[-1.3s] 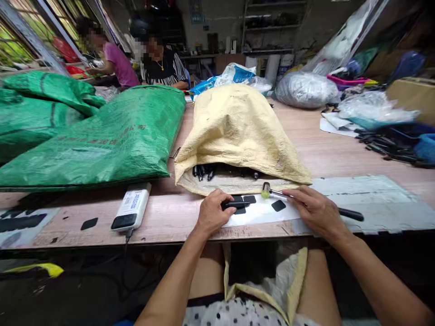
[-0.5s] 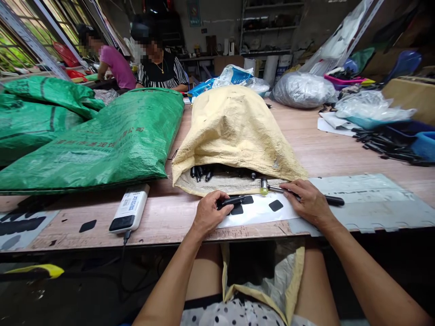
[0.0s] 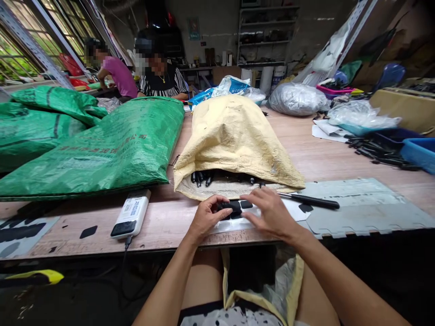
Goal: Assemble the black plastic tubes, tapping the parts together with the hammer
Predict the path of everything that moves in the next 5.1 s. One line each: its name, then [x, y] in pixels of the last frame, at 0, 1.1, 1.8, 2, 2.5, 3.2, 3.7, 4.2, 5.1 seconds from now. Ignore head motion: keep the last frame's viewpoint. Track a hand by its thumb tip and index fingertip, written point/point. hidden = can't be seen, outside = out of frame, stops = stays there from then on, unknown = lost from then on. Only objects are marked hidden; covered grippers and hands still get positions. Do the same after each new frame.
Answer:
black plastic tube: [225, 206] [228, 206] [226, 203] [226, 203] [227, 201] [224, 202] [227, 201] [226, 204] [256, 183]
left hand: [233, 210]/[229, 203] [226, 205]/[231, 204] [228, 206]/[232, 205] [226, 205]/[231, 204] [228, 204]/[231, 206] [228, 206]/[230, 201] [228, 205]/[232, 205] [231, 209]/[231, 204] [228, 209]/[230, 201]
right hand: [245, 211]/[242, 199] [225, 203]/[224, 205] [226, 206]/[230, 205] [225, 205]/[229, 205] [224, 205]/[226, 203] [223, 208]/[225, 200] [230, 204]/[225, 195] [232, 208]/[227, 198] [261, 187]/[261, 181]

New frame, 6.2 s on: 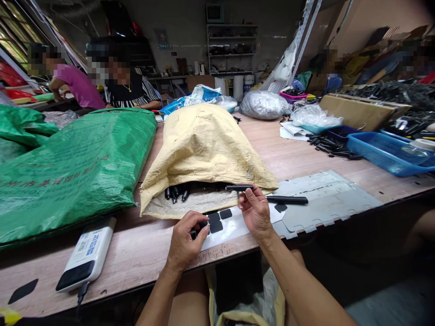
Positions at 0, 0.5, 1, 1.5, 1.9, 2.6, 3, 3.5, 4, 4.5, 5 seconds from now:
small hammer with black handle: [273, 199] [273, 199] [273, 199] [273, 199] [273, 199] [273, 199] [273, 199] [273, 199] [272, 199] [280, 216] [268, 224]
black plastic tube: [240, 187] [245, 190] [251, 190] [251, 189] [252, 192] [250, 190] [254, 192] [229, 208] [221, 217] stops
left hand: [207, 227]/[210, 223] [207, 227]/[210, 223] [207, 227]/[209, 223] [207, 227]/[210, 223] [207, 227]/[210, 224] [207, 227]/[209, 224] [208, 227]/[210, 224] [216, 223]/[213, 209] [225, 219]/[227, 211] [223, 220]/[225, 215] [221, 221]/[221, 208]
right hand: [247, 189]/[247, 187] [252, 187]/[250, 184] [259, 186]/[255, 181] [258, 185]/[255, 181] [259, 185]/[257, 184] [258, 185]/[256, 183] [261, 186]/[258, 184] [235, 206]/[233, 199] [260, 198]/[257, 192] [263, 211]/[263, 207] [254, 220]/[242, 205]

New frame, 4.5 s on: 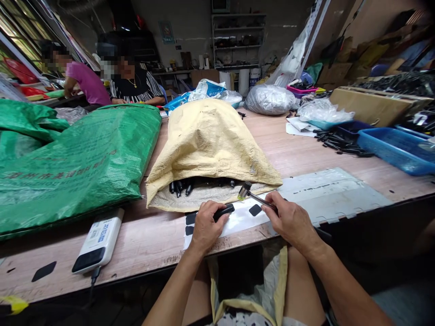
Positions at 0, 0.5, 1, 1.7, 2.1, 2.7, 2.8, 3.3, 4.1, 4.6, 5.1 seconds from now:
small hammer with black handle: [282, 212] [269, 219] [280, 218] [283, 212] stops
black plastic tube: [223, 211] [223, 211] [222, 212] [222, 209] [221, 207] [222, 209] [222, 210] [222, 209] [246, 198] [239, 200] [231, 216]
left hand: [225, 214]/[227, 209] [224, 215]/[223, 202] [223, 216]/[226, 210] [222, 209]/[223, 203] [222, 208]/[223, 203] [224, 211]/[224, 204] [225, 211]/[224, 204] [225, 211]/[225, 204] [231, 216]/[224, 195] [237, 202]/[238, 199] [230, 218]/[232, 215]
right hand: [265, 206]/[266, 202] [256, 215]/[244, 200] [267, 210]/[256, 196] [270, 206]/[259, 195] [270, 206]/[259, 195] [270, 207]/[260, 195] [270, 207]/[260, 195] [270, 207]/[260, 196] [251, 201]/[249, 196] [241, 206]/[251, 208] [238, 224]/[238, 213]

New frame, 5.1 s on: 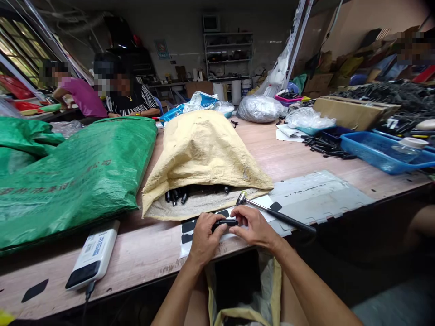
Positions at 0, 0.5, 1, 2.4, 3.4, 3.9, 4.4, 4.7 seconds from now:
small hammer with black handle: [275, 214] [275, 214] [275, 214] [275, 214] [275, 214] [279, 216] [282, 219] [303, 233]
black plastic tube: [225, 223] [225, 224] [245, 275] [210, 208] [216, 217] [221, 219] stops
left hand: [224, 225]/[226, 221] [225, 225]/[226, 224] [245, 278]/[246, 273] [210, 209]/[215, 208] [209, 216]/[213, 214] [221, 223]/[219, 209] [224, 224]/[224, 218] [224, 223]/[224, 218]
right hand: [233, 230]/[232, 219] [231, 228]/[232, 229] [248, 208]/[240, 208] [245, 211]/[243, 213] [245, 212]/[244, 215] [260, 206]/[261, 207] [268, 208]/[266, 209] [281, 219]/[282, 218]

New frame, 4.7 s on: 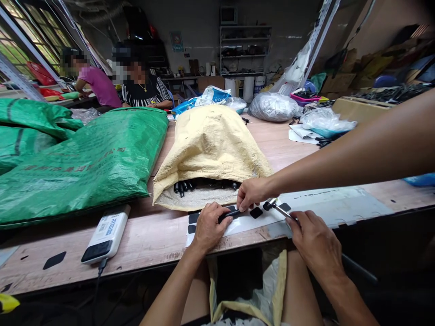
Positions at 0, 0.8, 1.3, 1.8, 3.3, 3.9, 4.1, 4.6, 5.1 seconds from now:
small hammer with black handle: [314, 236] [280, 251] [266, 244] [270, 243] [295, 222] stops
right hand: [291, 220]/[292, 219] [270, 241]/[262, 223] [253, 232]/[240, 215] [261, 232]/[247, 214] [281, 211]/[275, 200] [225, 220]/[225, 222] [229, 223]/[227, 218] [233, 219]/[230, 212] [234, 218]/[230, 211]

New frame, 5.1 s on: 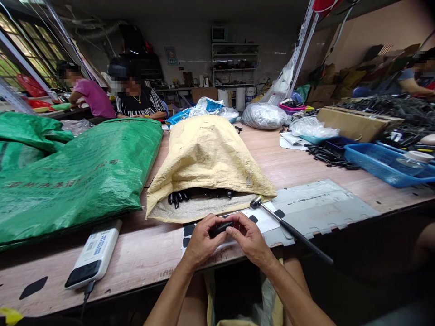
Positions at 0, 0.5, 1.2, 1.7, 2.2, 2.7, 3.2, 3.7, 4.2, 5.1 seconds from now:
black plastic tube: [222, 227] [222, 227] [224, 226] [223, 226] [222, 227] [226, 239] hidden hidden hidden hidden
black plastic tube: hidden hidden hidden hidden hidden hidden hidden [180, 192] [188, 194] [224, 228]
left hand: [228, 232]/[229, 224] [229, 231]/[228, 224] [226, 230]/[228, 220] [225, 230]/[227, 220] [228, 230]/[229, 222] [230, 245]/[231, 239] [243, 309]/[245, 287] [186, 192]/[183, 195] [191, 199]/[185, 203] [226, 232]/[227, 226]
right hand: [229, 229]/[225, 222] [230, 228]/[227, 222] [231, 226]/[232, 218] [233, 226]/[232, 217] [234, 224]/[233, 220] [252, 223]/[245, 212] [254, 218]/[247, 213] [267, 213]/[265, 212] [267, 214]/[266, 214] [270, 219]/[270, 216]

